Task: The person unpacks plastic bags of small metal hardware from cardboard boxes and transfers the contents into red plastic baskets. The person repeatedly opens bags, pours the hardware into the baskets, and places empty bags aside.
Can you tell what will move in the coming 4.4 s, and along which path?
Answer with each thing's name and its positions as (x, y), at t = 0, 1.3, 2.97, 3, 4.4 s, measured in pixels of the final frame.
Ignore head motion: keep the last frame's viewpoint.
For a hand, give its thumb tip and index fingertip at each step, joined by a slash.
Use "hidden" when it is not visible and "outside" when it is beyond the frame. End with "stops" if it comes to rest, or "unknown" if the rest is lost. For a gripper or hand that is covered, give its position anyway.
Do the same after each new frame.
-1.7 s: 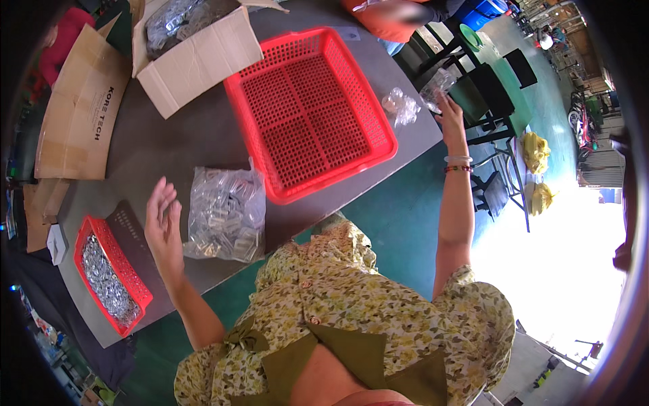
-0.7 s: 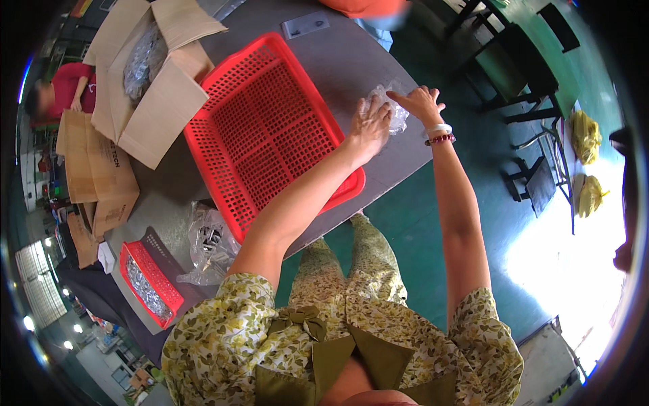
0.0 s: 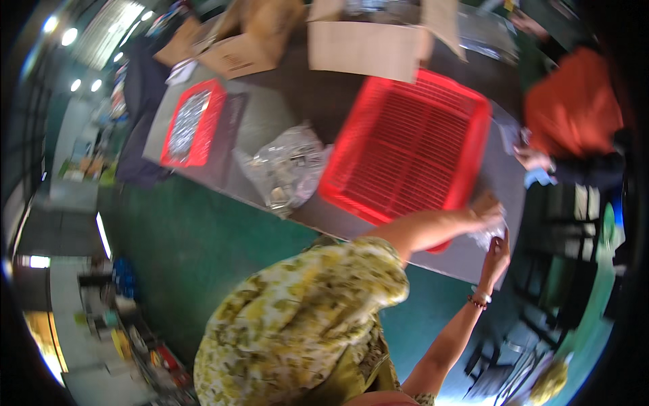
clear plastic bag of metal buckles: (287, 167) (287, 176) (410, 180) (411, 180) (405, 164)
left hand: (494, 216)/(491, 215) (290, 170)/(290, 169) (400, 133)/(407, 136) (401, 135)/(408, 138) (345, 185)/(349, 179)
right hand: (493, 239)/(502, 229) (340, 214)/(341, 209) (456, 192)/(440, 183) (455, 194)/(439, 186) (465, 187)/(462, 180)

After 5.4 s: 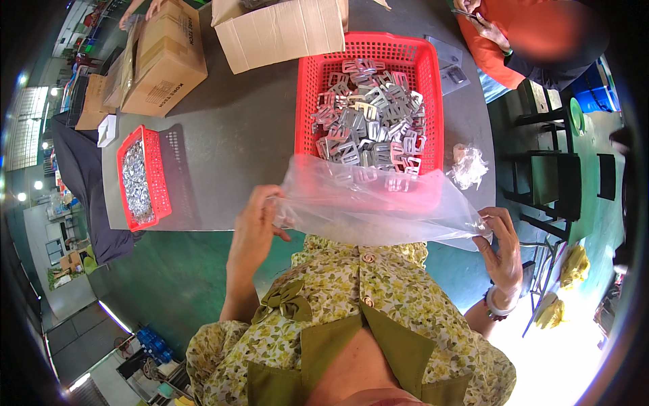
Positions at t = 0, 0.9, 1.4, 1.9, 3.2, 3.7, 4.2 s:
clear plastic bag of metal buckles: (377, 206) (215, 175) (234, 169) stops
flat slotted metal buckles: hidden hidden (381, 113) (375, 127) (355, 141) (352, 153) (358, 149)
left hand: (281, 205)/(282, 189) (158, 211)/(152, 205) (244, 234)/(249, 233) (251, 169)/(252, 157) (363, 151)/(354, 117) (324, 118)/(331, 121) (340, 148)/(344, 149)
right hand: (472, 238)/(478, 226) (401, 154)/(403, 137) (379, 117)/(382, 108) (384, 140)/(388, 133) (362, 155)/(361, 153) (366, 163)/(362, 159) (395, 156)/(372, 148)

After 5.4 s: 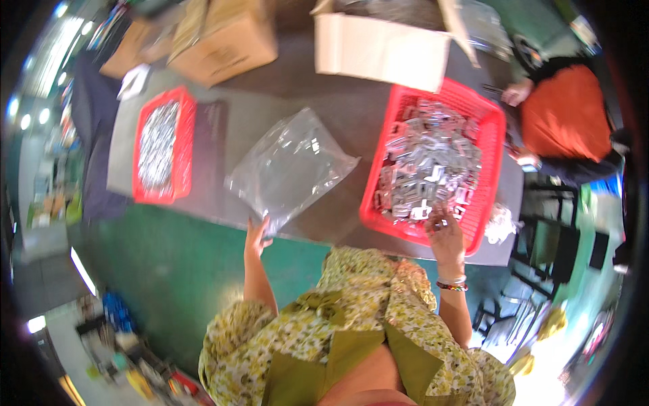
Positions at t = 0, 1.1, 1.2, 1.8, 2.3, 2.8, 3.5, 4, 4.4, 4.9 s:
clear plastic bag of metal buckles: (290, 171) (500, 58) (495, 48) (472, 8) stops
left hand: (268, 216)/(252, 217) (439, 52)/(443, 56) (435, 26)/(436, 29) (410, 29)/(406, 10) (421, 21)/(414, 24) (391, 11)/(380, 9) (424, 32)/(420, 32) (415, 4)/(418, 4) outside outside
right hand: (452, 215)/(442, 204) (540, 130)/(543, 132) (540, 115)/(545, 118) (489, 81)/(491, 83) (505, 85)/(502, 77) (493, 81)/(489, 68) (443, 11)/(441, 11) (446, 8)/(447, 8) (431, 8)/outside (408, 11)/(408, 8)

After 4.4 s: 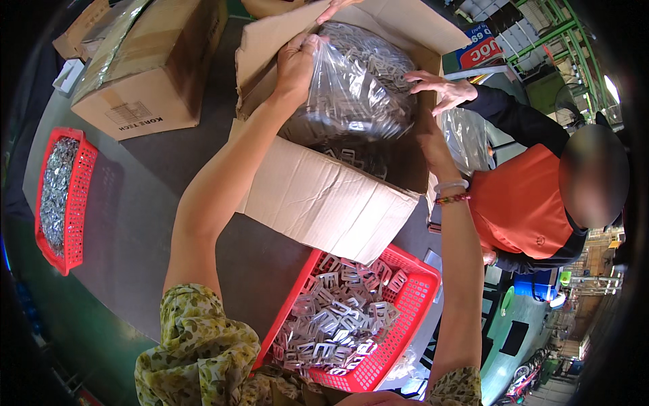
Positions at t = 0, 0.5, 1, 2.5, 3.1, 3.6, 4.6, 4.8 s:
clear plastic bag of metal buckles: (350, 99) (323, 100) (382, 112) (133, 373) (133, 371) (132, 376) (116, 403) (124, 397)
left hand: (311, 38)/(319, 38) (301, 36)/(312, 40) outside (110, 282)/(113, 284) (128, 326)/(132, 320) (169, 360)/(169, 352) (176, 325)/(178, 317) (181, 315)/(183, 311)
right hand: (410, 128)/(417, 109) (377, 126)/(379, 121) (468, 95)/(471, 86) (169, 391)/(165, 387) (148, 380)/(149, 376) (166, 402)/(156, 392) (200, 329)/(201, 329) (206, 323)/(207, 324)

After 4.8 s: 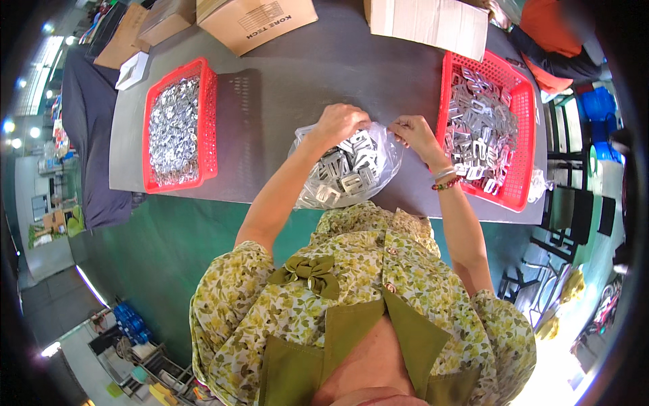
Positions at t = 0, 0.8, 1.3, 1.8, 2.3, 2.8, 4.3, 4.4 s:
left hand: (366, 124)/(366, 122) (366, 118)/(369, 116) (374, 128)/(373, 122) (382, 139)/(376, 136) (384, 145)/(377, 135) (378, 136)/(373, 128) (341, 156)/(337, 151) (344, 159)/(341, 157)
right hand: (390, 125)/(389, 131) (390, 130)/(386, 132) (393, 129)/(387, 129) (390, 128)/(383, 128) (374, 134)/(373, 142) (377, 126)/(379, 135) (492, 131)/(493, 129) (496, 131)/(495, 129)

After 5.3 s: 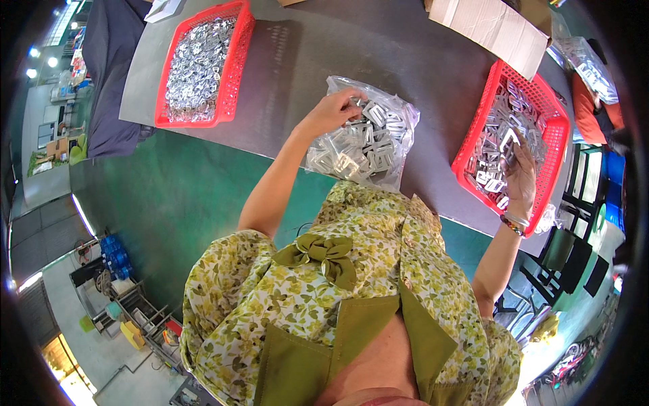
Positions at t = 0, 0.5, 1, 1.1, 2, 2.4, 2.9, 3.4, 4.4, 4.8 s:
clear plastic bag of metal buckles: (365, 137) (365, 137) (365, 137) (365, 137) (365, 137) (365, 137) (365, 137) (365, 137) (365, 137) (369, 122)
flat slotted metal buckle: (509, 140) (489, 153) (474, 144) (467, 143) (464, 149) (486, 183) (497, 188) hidden hidden hidden
flat slotted metal buckle: hidden hidden (436, 121) (448, 137) (451, 138) (409, 118) (503, 184) (413, 115) hidden hidden
left hand: (362, 113)/(364, 101) (383, 150)/(380, 132) (432, 142)/(437, 114) (441, 152)/(451, 127) (455, 132)/(467, 130) (409, 107)/(414, 98) (509, 183)/(509, 172) (418, 104)/(421, 100) (378, 122)/(377, 113) (398, 85)/(367, 81)
right hand: (519, 146)/(515, 130) (502, 158)/(496, 144) (494, 143)/(479, 136) (486, 144)/(472, 138) (476, 158)/(472, 151) (488, 195)/(487, 190) (500, 198)/(500, 191) (522, 183)/(523, 171) (459, 248)/(459, 240) (443, 227)/(443, 218)

